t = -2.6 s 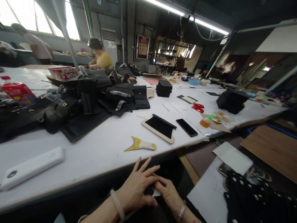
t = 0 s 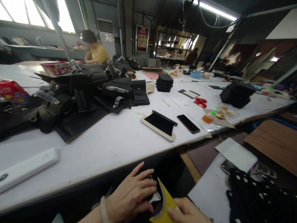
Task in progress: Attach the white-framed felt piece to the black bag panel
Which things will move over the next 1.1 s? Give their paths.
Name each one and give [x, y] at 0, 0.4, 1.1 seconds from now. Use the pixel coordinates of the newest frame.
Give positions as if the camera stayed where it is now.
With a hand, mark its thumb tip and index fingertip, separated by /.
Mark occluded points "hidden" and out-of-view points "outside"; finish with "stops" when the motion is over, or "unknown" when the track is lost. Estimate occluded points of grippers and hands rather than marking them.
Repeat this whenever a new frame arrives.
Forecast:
left hand: [156, 215]/[157, 196] [152, 210]/[157, 195] [152, 205]/[157, 196]
right hand: [168, 211]/[166, 220] [163, 206]/[163, 217] [162, 204]/[165, 217]

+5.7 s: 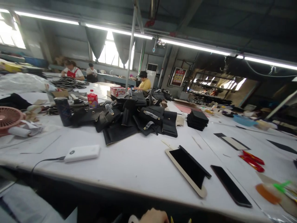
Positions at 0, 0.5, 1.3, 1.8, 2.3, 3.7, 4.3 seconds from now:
left hand: outside outside/[170, 222] outside outside outside outside outside

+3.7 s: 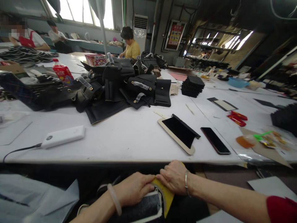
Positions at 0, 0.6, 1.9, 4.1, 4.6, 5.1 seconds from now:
yellow notched scraper tool: [166, 192] [164, 200] [177, 195] hidden hidden [126, 188]
black bag panel with white-framed felt piece: [142, 209] [138, 212] [133, 211] outside [98, 222] [104, 217]
left hand: [155, 187]/[157, 190] [154, 189]/[155, 190] [154, 192]/[158, 187] [74, 221]/[91, 202] unknown
right hand: [157, 174]/[165, 178] [158, 180]/[165, 187] [183, 192]/[165, 194] unknown

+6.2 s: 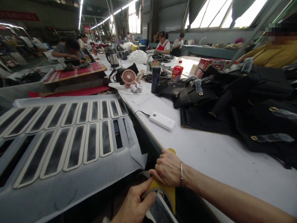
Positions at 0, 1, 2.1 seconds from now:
yellow notched scraper tool: [167, 188] [169, 204] [178, 196]
black bag panel with white-framed felt piece: [159, 212] [157, 219] [161, 220]
left hand: [157, 194]/[160, 179] [158, 196]/[164, 195] [156, 200]/[167, 200]
right hand: [151, 171]/[163, 174] [156, 174]/[165, 185] [180, 179]/[185, 199]

